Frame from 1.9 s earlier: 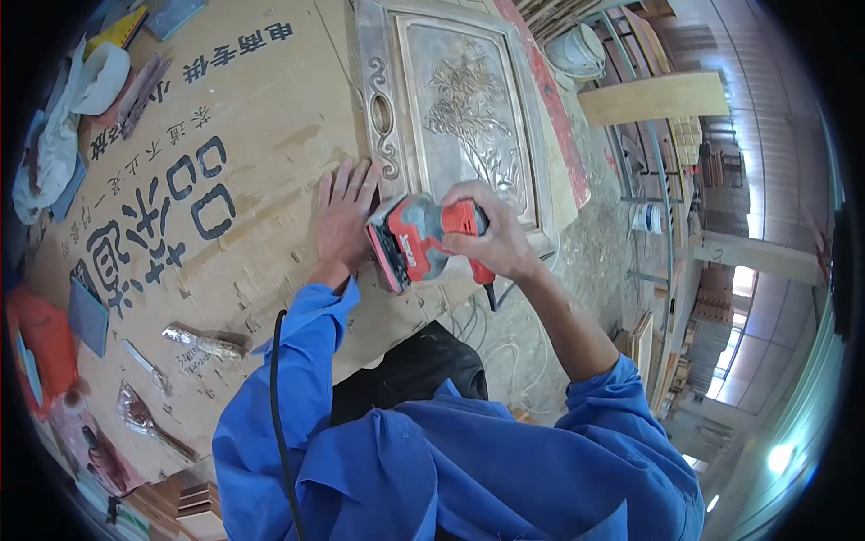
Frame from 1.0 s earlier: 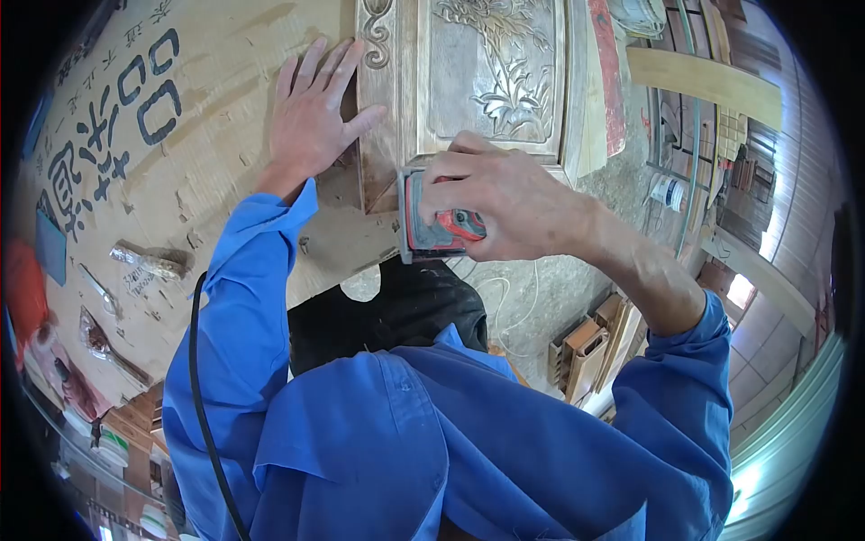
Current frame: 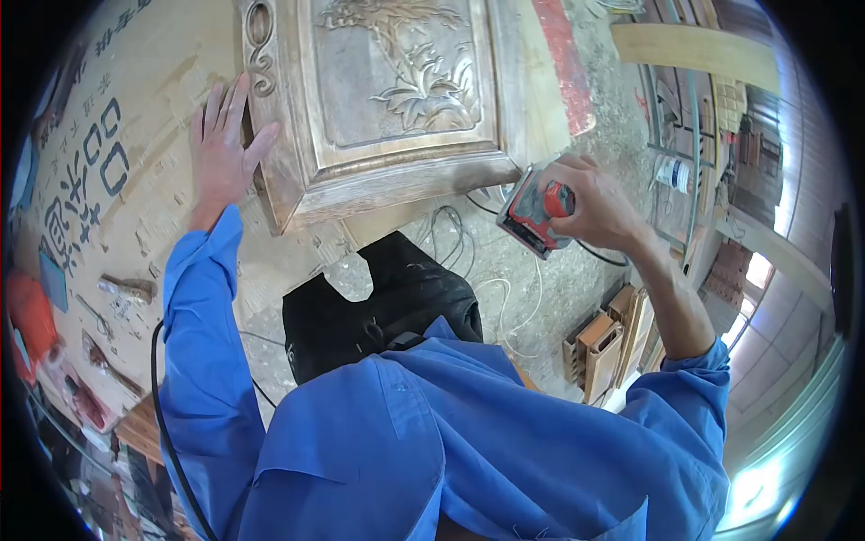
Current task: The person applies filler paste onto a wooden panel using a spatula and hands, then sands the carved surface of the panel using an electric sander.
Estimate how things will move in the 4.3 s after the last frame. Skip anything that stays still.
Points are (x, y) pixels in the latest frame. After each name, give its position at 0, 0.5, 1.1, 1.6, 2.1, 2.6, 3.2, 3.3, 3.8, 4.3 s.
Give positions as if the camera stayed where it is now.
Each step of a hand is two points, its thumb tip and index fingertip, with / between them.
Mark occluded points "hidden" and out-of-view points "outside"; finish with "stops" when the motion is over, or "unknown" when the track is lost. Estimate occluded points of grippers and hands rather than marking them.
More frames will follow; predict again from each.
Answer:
red and grey electric sander: (539, 212) (549, 287) (529, 156) (520, 134) (493, 152) (549, 100) (588, 67) (607, 74) (599, 61) outside
carved wooden panel: (385, 84) (385, 84) (385, 84) (385, 84) (385, 84) (385, 84) (335, 68) (335, 59) (349, 55) (352, 60)
left hand: (272, 128)/(247, 80) (302, 201)/(262, 154) (313, 166)/(275, 121) (312, 168)/(274, 125) (296, 190)/(279, 155) (295, 131)/(264, 113) (276, 213)/(245, 199) (270, 222)/(236, 213) (269, 248)/(234, 241) (298, 256)/(256, 274)
right hand: (557, 224)/(547, 196) (560, 297)/(569, 269) (542, 154)/(549, 131) (507, 177)/(497, 153) (479, 200)/(482, 174) (450, 44)/(456, 8) (611, 46)/(623, 23) (622, 71)/(637, 50) (613, 50)/(614, 23) unknown

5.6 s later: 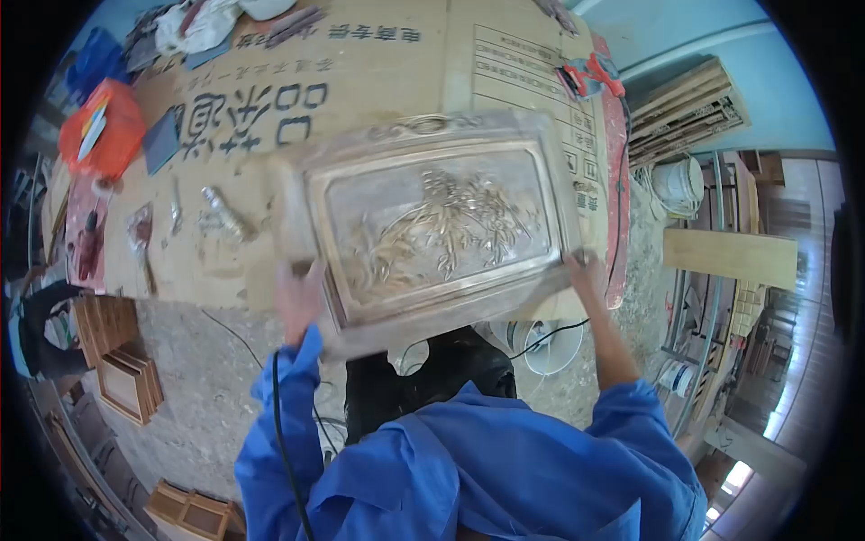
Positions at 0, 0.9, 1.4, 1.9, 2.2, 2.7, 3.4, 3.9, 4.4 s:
carved wooden panel: (435, 227) (429, 233) (417, 215) (386, 223) stops
left hand: (321, 264)/(308, 270) (232, 209)/(220, 186) (336, 200)/(321, 164) (138, 301)/(125, 292) (141, 368)/(134, 370) (152, 394)/(146, 396) (148, 374)/(143, 372) (73, 302)/(76, 303) (84, 258)/(75, 231)
right hand: (567, 255)/(578, 257) (547, 307)/(553, 313) (499, 277)/(517, 254) unknown

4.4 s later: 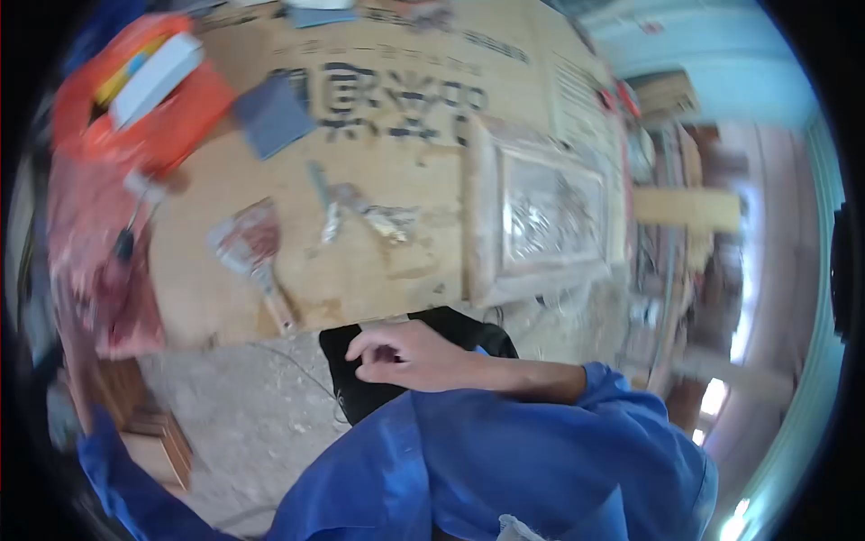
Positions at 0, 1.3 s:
red rotary grinder with sanding wheel: (111, 284) (509, 322)
left hand: (109, 310)/(84, 270) (515, 387)/(499, 345)
right hand: (367, 367)/(359, 357) (545, 291)/(529, 283)

